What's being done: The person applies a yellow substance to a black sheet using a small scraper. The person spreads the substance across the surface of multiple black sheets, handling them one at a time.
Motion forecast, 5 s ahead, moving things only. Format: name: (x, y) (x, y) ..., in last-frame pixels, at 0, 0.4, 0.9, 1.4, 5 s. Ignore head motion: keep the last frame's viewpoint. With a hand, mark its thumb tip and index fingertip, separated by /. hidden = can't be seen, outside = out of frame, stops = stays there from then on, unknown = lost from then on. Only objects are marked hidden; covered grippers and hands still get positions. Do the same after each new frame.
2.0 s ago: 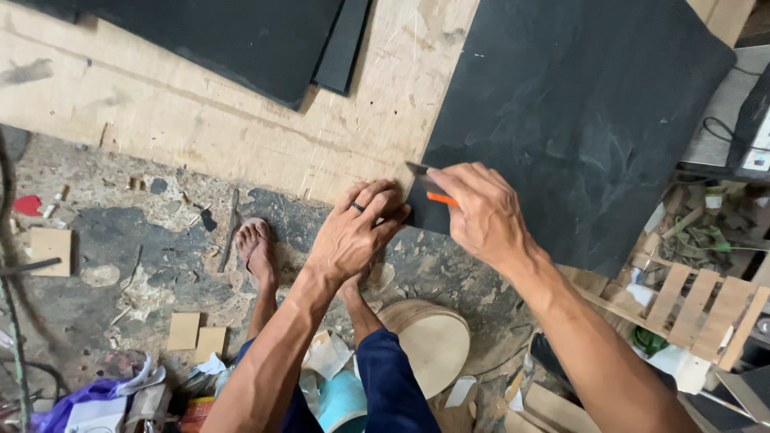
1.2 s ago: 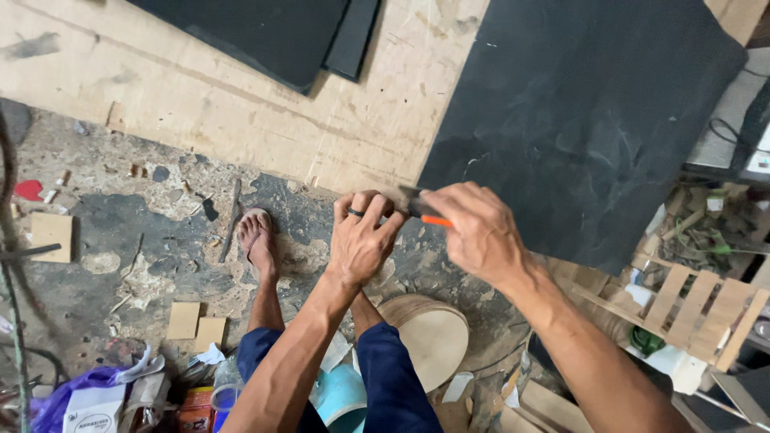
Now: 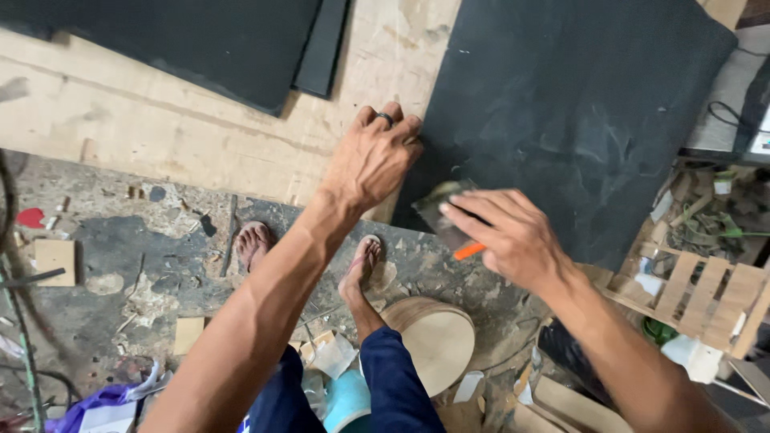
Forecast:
scraper with orange handle: (450, 221) (452, 198) (474, 285) outside outside
black sheet coated with glue: (563, 120) (566, 123) (567, 83) (567, 83) outside
left hand: (413, 156)/(408, 161) (412, 158)/(407, 165) (374, 149)/(372, 147) (253, 131)/(222, 55) outside
right hand: (480, 239)/(444, 225) (477, 214)/(450, 191) (478, 295)/(469, 290) outside outside

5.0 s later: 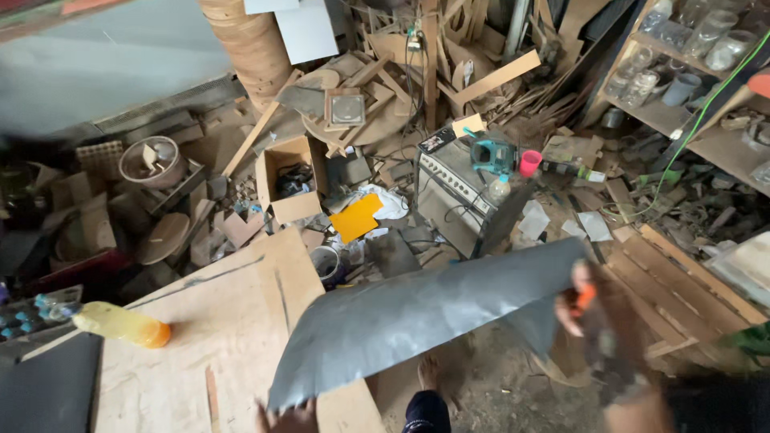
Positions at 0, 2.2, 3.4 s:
scraper with orange handle: (602, 327) outside (497, 205)
black sheet coated with glue: (427, 315) outside (481, 111)
left hand: (256, 409)/(270, 388) (409, 2)/(407, 9) (407, 108)/(399, 119)
right hand: (578, 272)/(584, 304) outside (502, 189)/(503, 194)

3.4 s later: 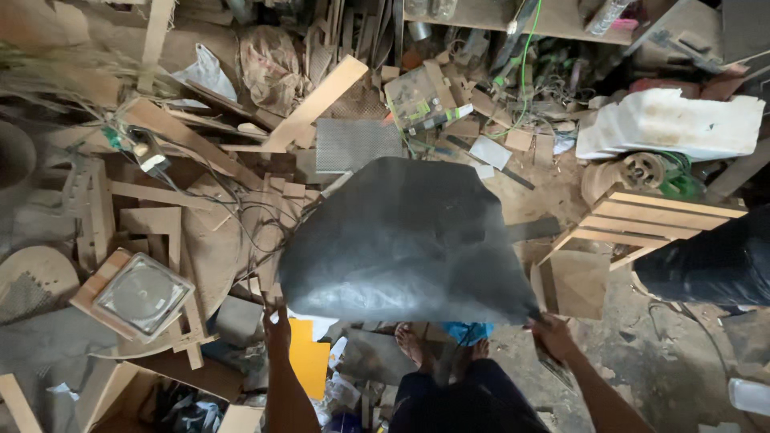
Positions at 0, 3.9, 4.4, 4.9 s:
scraper with orange handle: (550, 358) hidden outside outside
black sheet coated with glue: (407, 247) hidden hidden outside
left hand: (281, 307)/(276, 315) outside outside outside

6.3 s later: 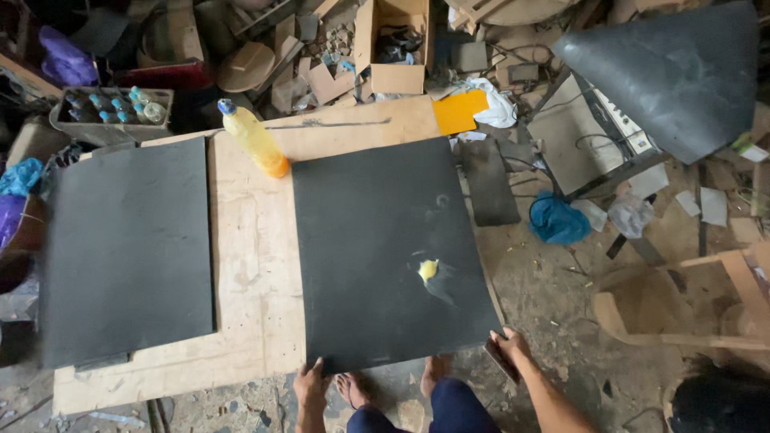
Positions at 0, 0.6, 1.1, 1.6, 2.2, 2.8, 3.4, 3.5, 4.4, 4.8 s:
scraper with orange handle: hidden hidden outside (483, 360) (458, 277) (421, 265) (451, 216) (454, 205) (428, 228) (474, 221)
black sheet with yellow glue blob: (387, 253) (378, 238) (382, 238) (383, 239) (376, 244) stops
left hand: (339, 375)/(326, 354) (356, 369)/(346, 343) (346, 370)/(341, 345) (358, 373)/(349, 347) (414, 356)/(417, 325) (412, 347)/(417, 317) (411, 350)/(418, 315) (410, 348)/(418, 315) (409, 340)/(417, 314) (408, 339)/(417, 314)
right hand: (488, 334)/(500, 333) (488, 325)/(491, 322) (485, 330)/(490, 327) (487, 323)/(495, 325) (473, 279)/(473, 271) (432, 270)/(425, 277) (464, 217)/(453, 225) (467, 210)/(454, 216) (442, 224)/(432, 232) (488, 223)/(475, 229)

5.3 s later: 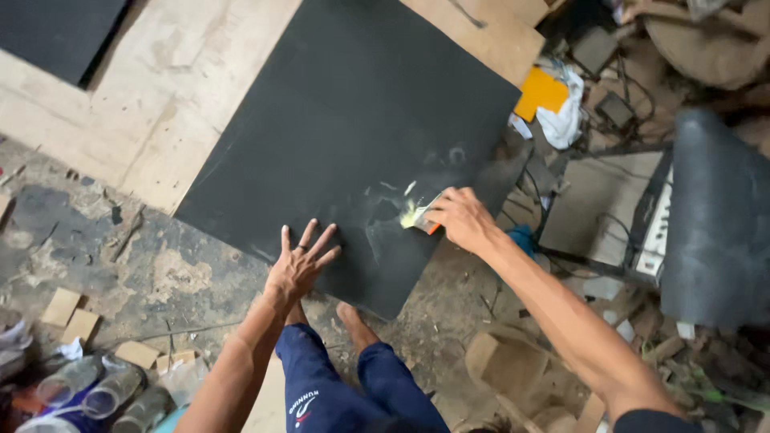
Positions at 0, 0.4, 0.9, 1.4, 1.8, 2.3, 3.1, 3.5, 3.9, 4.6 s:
scraper with orange handle: (427, 218) (454, 225) (412, 227) (462, 256) (399, 251) (427, 270) (392, 247) (408, 284) (420, 296) (387, 310)
right hand: (443, 224)/(428, 222) (470, 237)/(457, 237) (433, 242)/(413, 235) (472, 260)/(463, 264) (415, 261)/(399, 259) (446, 282)/(430, 281) (414, 262)/(395, 253) (425, 293)/(409, 290) (433, 306)/(422, 302) (409, 304)/(385, 309)

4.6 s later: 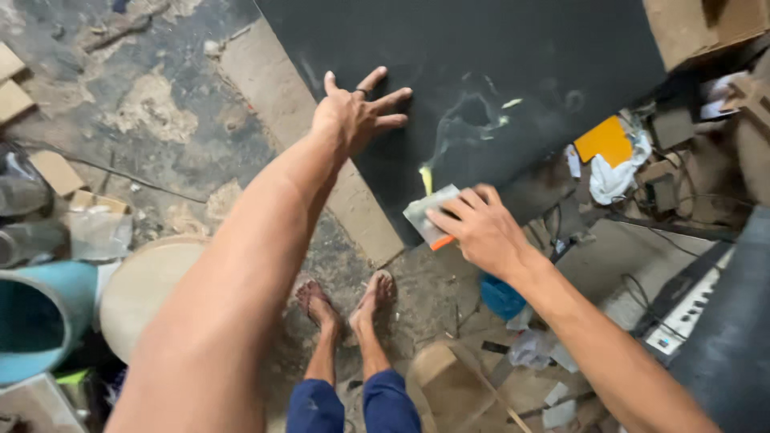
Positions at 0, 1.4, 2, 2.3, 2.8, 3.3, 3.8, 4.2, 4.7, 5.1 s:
scraper with orange handle: (434, 216) (447, 173) (401, 201) (350, 282) (554, 73) (546, 112) (511, 94) (406, 169) (498, 85) (496, 103)
left hand: (364, 135)/(406, 128) (362, 130)/(408, 125) (361, 130)/(405, 122) (355, 127)/(404, 119) (338, 145)/(405, 125) (347, 145)/(402, 117) (349, 136)/(408, 103) (348, 141)/(406, 112) (321, 96)/(355, 79) (316, 99)/(350, 81)
right hand: (466, 222)/(433, 214) (472, 200)/(444, 183) (417, 219)/(409, 206) (358, 292)/(353, 282) (549, 98)/(552, 81) (538, 125)/(538, 138) (520, 119)/(506, 98) (413, 192)/(402, 170) (490, 108)/(492, 82) (496, 93)/(490, 114)

